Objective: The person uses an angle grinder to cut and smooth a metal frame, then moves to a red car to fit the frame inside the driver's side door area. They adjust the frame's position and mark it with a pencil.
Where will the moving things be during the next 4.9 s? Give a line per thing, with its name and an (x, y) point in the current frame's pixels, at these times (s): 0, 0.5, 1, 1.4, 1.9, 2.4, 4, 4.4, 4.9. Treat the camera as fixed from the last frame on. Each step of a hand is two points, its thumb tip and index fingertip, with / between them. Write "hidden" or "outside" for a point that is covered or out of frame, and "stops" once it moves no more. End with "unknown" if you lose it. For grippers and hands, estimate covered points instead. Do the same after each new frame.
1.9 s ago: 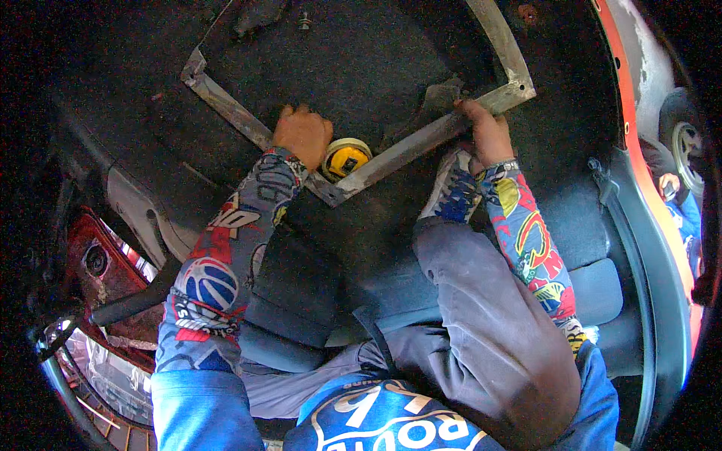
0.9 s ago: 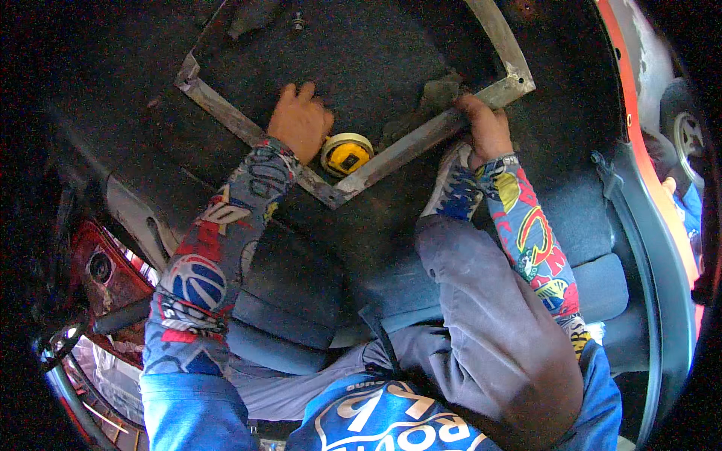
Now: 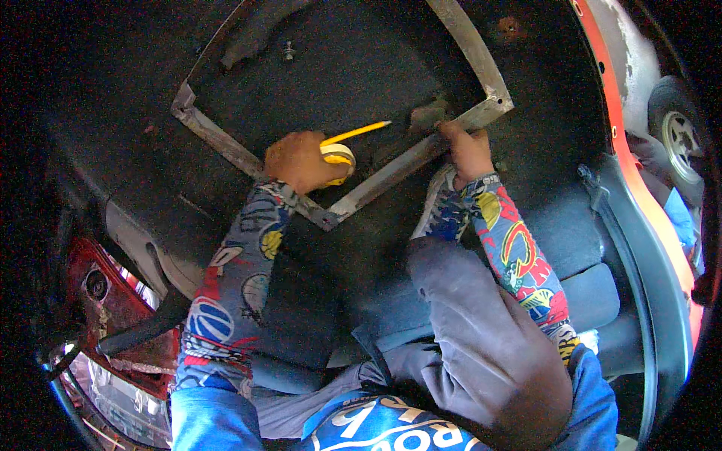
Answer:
square metal frame: (341, 90) (339, 89) (337, 80) (343, 80) (337, 75) (326, 77) (318, 82) (333, 77) (335, 73)
yellow pencil: (354, 133) (265, 116) (234, 121) (214, 129) (214, 53) (243, 66) (201, 159) (215, 140) (214, 140)
yellow tape measure with tape roll: (335, 161) (359, 76) stops
left hand: (350, 171)/(322, 150) (279, 125)/(262, 145) (251, 146)/(234, 159) (242, 147)/(235, 160) (249, 57)/(263, 66) (257, 35)/(275, 24) (232, 152)/(226, 171) (247, 156)/(239, 170) (248, 152)/(244, 163)
right hand: (443, 121)/(453, 123) (455, 120)/(463, 116) (457, 118)/(465, 114) (457, 119)/(467, 117) (485, 93)/(515, 87) (434, 28)/outside (467, 37)/(485, 17) (451, 34)/(472, 17) (452, 29)/(474, 13)

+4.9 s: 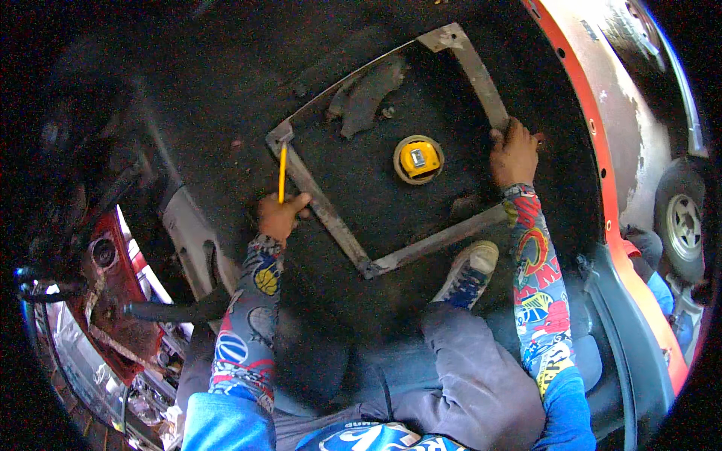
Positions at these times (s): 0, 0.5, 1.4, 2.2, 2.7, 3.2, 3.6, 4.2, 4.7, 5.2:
square metal frame: (397, 151) (404, 152) (413, 157) (403, 150) (395, 155) (400, 155) (400, 157) (401, 158) (403, 152) (418, 157)
yellow pencil: (282, 174) (295, 172) (362, 76) (303, 203) (325, 209) (350, 204) (466, 192) (415, 201) (344, 205) (277, 281)
left hand: (309, 195)/(302, 202) (310, 190)/(307, 200) (347, 89)/(336, 88) (318, 208)/(312, 226) (333, 226)/(327, 232) (362, 213)/(353, 222) (458, 202)/(447, 207) (417, 215)/(406, 229) (362, 216)/(353, 231) (310, 279)/(325, 271)
right hand: (493, 131)/(512, 117) (478, 175)/(492, 157) (375, 95)/(390, 94) (504, 202)/(509, 207) (492, 195)/(496, 193) (472, 204)/(481, 205) (472, 205)/(481, 206) (472, 207)/(482, 207) (473, 203)/(482, 202) (491, 207)/(498, 200)

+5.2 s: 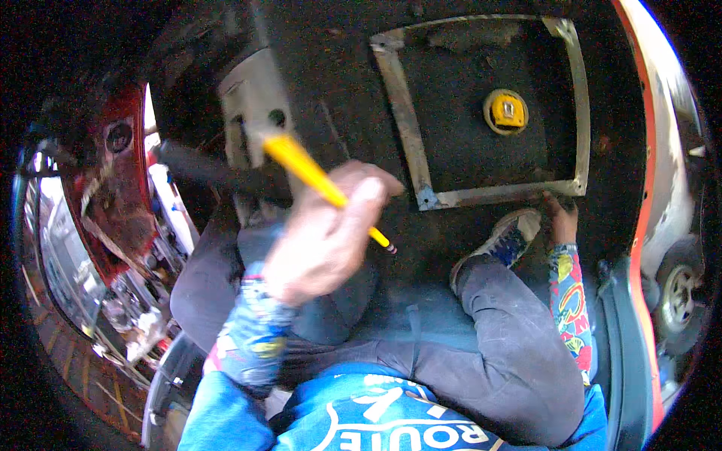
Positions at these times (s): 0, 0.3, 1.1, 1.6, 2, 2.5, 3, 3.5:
square metal frame: (485, 113) (485, 113) (492, 111) (489, 113) (489, 115) (478, 129) (463, 138) (463, 138)
yellow pencil: (319, 183) (159, 222) (125, 231) (109, 236) (126, 227) (153, 188) (190, 205) (343, 160)
left hand: (377, 186)/(384, 190) (163, 161)/(192, 137) (181, 199)/(175, 175) (166, 178)/(159, 150) (151, 172)/(157, 141) (159, 139)/(179, 106) (176, 162)/(178, 130) (359, 144)/(339, 132)
right hand: (547, 192)/(553, 189) (528, 173)/(539, 153) (421, 133)/(441, 105) (424, 140)/(442, 108) (421, 141)/(439, 109) (428, 167)/(447, 128) (352, 290)/(346, 248) (512, 235)/(529, 181)

